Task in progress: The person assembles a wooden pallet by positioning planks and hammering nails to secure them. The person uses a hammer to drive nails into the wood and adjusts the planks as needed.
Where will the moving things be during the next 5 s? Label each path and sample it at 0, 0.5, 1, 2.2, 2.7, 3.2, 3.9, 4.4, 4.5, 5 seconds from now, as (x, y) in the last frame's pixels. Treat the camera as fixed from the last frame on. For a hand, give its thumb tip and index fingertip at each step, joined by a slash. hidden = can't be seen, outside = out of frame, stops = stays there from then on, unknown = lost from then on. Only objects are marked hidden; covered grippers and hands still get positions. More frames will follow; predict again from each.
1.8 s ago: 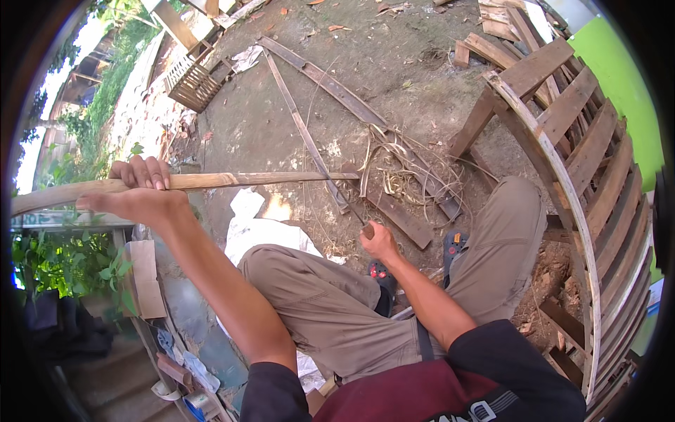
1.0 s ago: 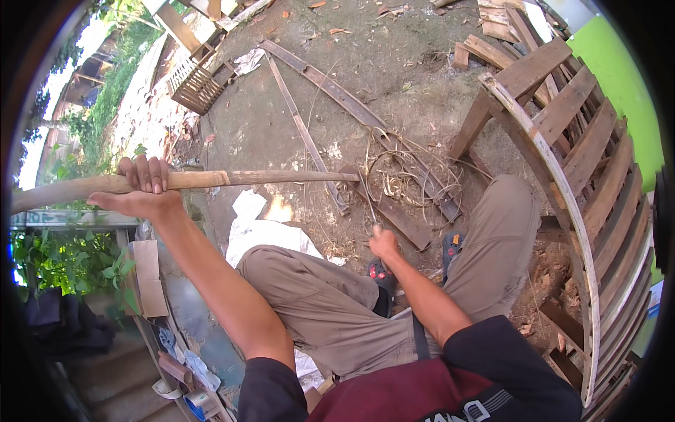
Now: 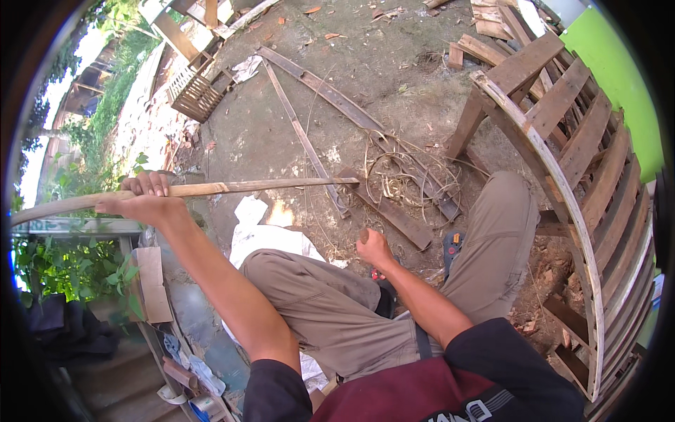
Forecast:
long split bamboo strip: (206, 189) (204, 189) (206, 181) (199, 190) (205, 190) (205, 186) (211, 184) (198, 194) (199, 196) (190, 193)
machete with wooden handle: (350, 214) (367, 204) (315, 194) (355, 192) (318, 202) (341, 199) (283, 187) (276, 187) (273, 188) (265, 186)
left hand: (96, 211)/(134, 191) (96, 210)/(132, 193) (114, 188)/(142, 185) (112, 195)/(143, 193) (117, 197)/(150, 201) (119, 195)/(151, 198) (110, 187)/(145, 193) (108, 187)/(146, 198) (103, 188)/(143, 200) (89, 238)/(138, 191)
right hand: (358, 239)/(362, 236) (372, 236)/(378, 239) (338, 233)/(344, 228) (367, 226)/(372, 223) (332, 229)/(337, 224) (356, 224)/(361, 219) (305, 237)/(313, 235) (302, 239)/(314, 237) (301, 241)/(312, 239) (296, 238)/(309, 233)

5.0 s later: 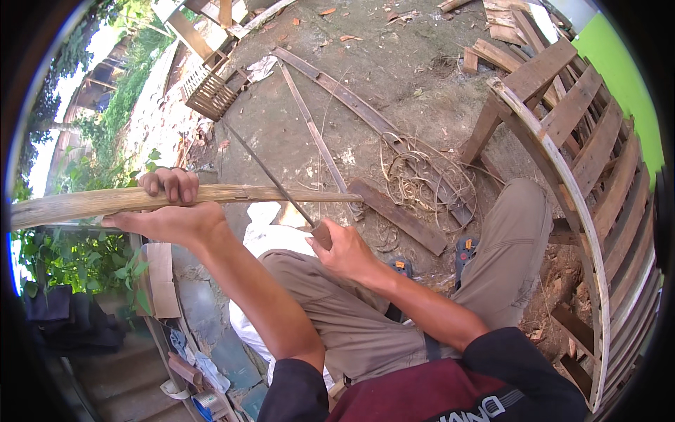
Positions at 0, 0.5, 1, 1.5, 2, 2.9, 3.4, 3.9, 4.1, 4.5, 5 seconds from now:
long split bamboo strip: (206, 193) (207, 193) (206, 192) (208, 193) (173, 143) outside (576, 131) (559, 171) (575, 182) (634, 193) hidden
machete with wooden handle: (281, 188) (271, 194) (347, 206) (385, 199) (417, 212) stops
left hand: (100, 234)/(153, 189) (109, 243)/(155, 191) (107, 236)/(153, 191) (108, 230)/(147, 189) (95, 150)/(110, 135) outside (555, 79)/(552, 94) (570, 159)/(560, 168) (569, 160)/(561, 168) (625, 171)/(615, 165) unknown
right hand: (310, 240)/(323, 235) (305, 242)/(320, 242) (356, 235)/(363, 235) (393, 231)/(405, 227) (376, 220)/(393, 204) (578, 244)/(589, 241) (620, 344)/(630, 339) (601, 365)/(611, 362) (603, 365)/(614, 365) (609, 360)/(614, 367) (615, 342)/(616, 333)

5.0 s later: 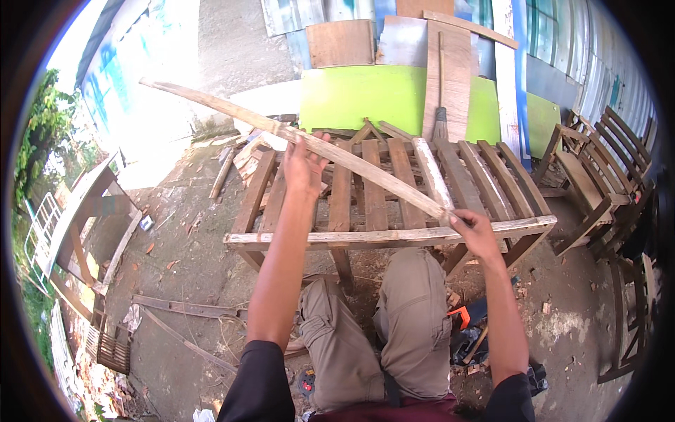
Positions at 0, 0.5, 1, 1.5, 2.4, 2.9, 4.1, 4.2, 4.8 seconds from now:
long split bamboo strip: (322, 149) (331, 74) (416, 210) (422, 220) (424, 225) (396, 226) (368, 229) (369, 230) (406, 220)
left hand: (300, 137)/(301, 132) (339, 44)/(351, 56) (354, 221)/(344, 227) (362, 230)/(365, 213) (352, 233)/(355, 222) (324, 234)/(322, 226) (331, 235)/(327, 223) (330, 233)/(327, 222) (318, 231)/(316, 217)
right hand: (451, 219)/(449, 216) (441, 188)/(439, 189) (483, 225)/(506, 211) (469, 227)/(476, 212) (456, 219)/(459, 215) (463, 222)/(463, 215) (463, 225)/(464, 213) (463, 224)/(463, 212) (450, 225)/(453, 212)

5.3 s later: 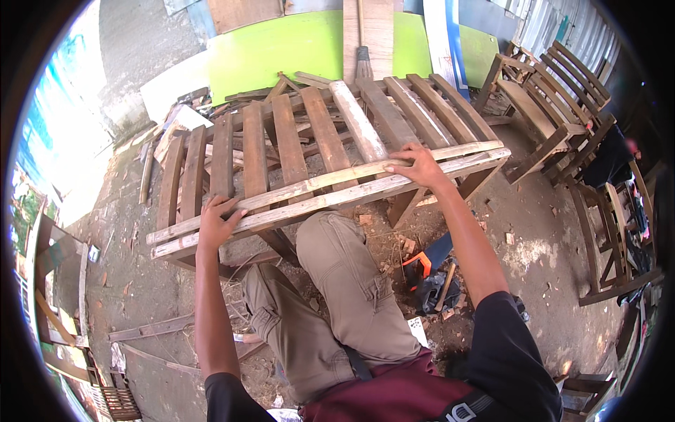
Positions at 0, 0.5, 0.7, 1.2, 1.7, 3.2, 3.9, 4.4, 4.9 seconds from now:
long split bamboo strip: (316, 183) (312, 176) (308, 162) (305, 166) (310, 183) (258, 178) (342, 186) (345, 183) (356, 181)
left hand: (244, 213)/(237, 199) (245, 205)/(234, 197) (240, 195)/(227, 187) (243, 191)/(233, 181) (251, 205)/(242, 197) (170, 223)/(182, 223) (146, 236)/(145, 241) (136, 244)/(140, 243) (145, 243)/(146, 240)
right hand: (389, 171)/(390, 157) (391, 164)/(395, 152) (392, 152)/(396, 140) (396, 153)/(397, 139) (396, 160)/(402, 148) (435, 157)/(445, 147) (497, 146)/(511, 147) (490, 147)/(495, 149) (502, 141)/(505, 145)

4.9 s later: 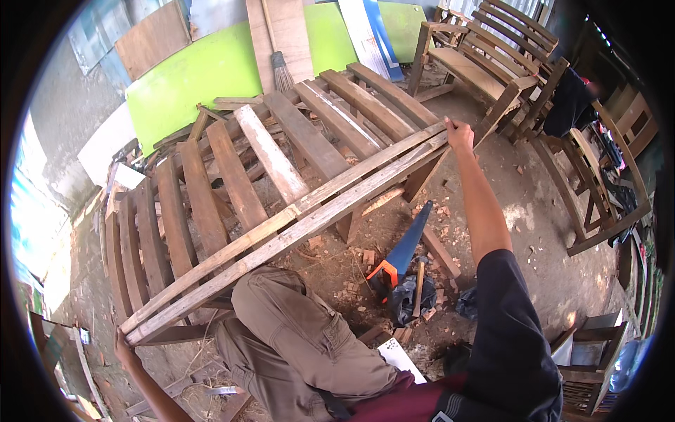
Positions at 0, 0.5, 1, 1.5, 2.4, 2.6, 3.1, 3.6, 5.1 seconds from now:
long split bamboo strip: (283, 217) (274, 227) (248, 238) (245, 239) (302, 229) (298, 229) (294, 232) (281, 235) (276, 237)
left hand: (116, 327)/(116, 322) (116, 333)/(117, 332) (118, 327)/(121, 326) (121, 327)/(123, 329) (121, 352)/(122, 348) (117, 345)/(118, 342) (119, 341)/(123, 346) (121, 339)/(125, 341) (234, 298)/(203, 270)
right hand: (444, 118)/(449, 121) (444, 119)/(450, 122) (458, 111)/(463, 113) (450, 114)/(456, 115) (460, 122)/(457, 131) (456, 124)/(455, 134) (453, 124)/(452, 134) (454, 120)/(458, 131) (298, 252)/(291, 213)

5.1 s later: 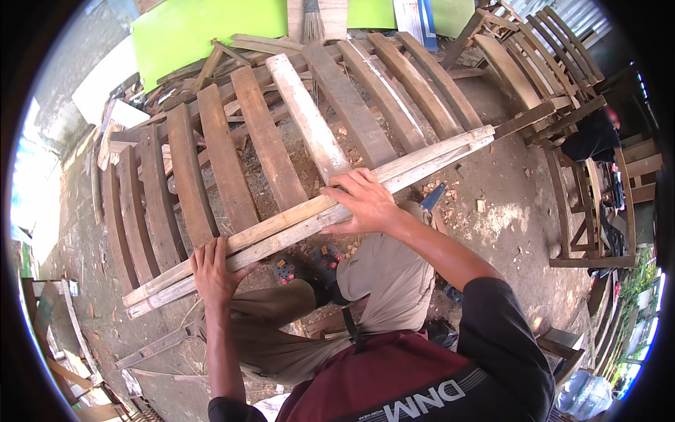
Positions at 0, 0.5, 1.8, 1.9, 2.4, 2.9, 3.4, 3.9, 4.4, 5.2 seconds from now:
long split bamboo strip: (306, 210) (307, 208) (264, 225) (266, 223) (281, 219) (303, 210) (316, 202) (319, 199) (309, 206) hidden
left hand: (252, 266)/(222, 238) (253, 264)/(222, 235) (243, 245)/(230, 233) (243, 243)/(230, 231) (259, 256)/(227, 233) (254, 261)/(223, 235) (251, 257)/(221, 234) (232, 249)/(222, 235) (237, 250)/(223, 237) unknown
right hand: (328, 230)/(326, 190) (401, 170)/(410, 151) (410, 163)/(413, 146) (411, 163)/(414, 146) (408, 167)/(414, 150) (404, 172)/(411, 152) (401, 171)/(409, 152) (398, 169)/(405, 150) (398, 168)/(406, 149) (301, 209)/(313, 170)

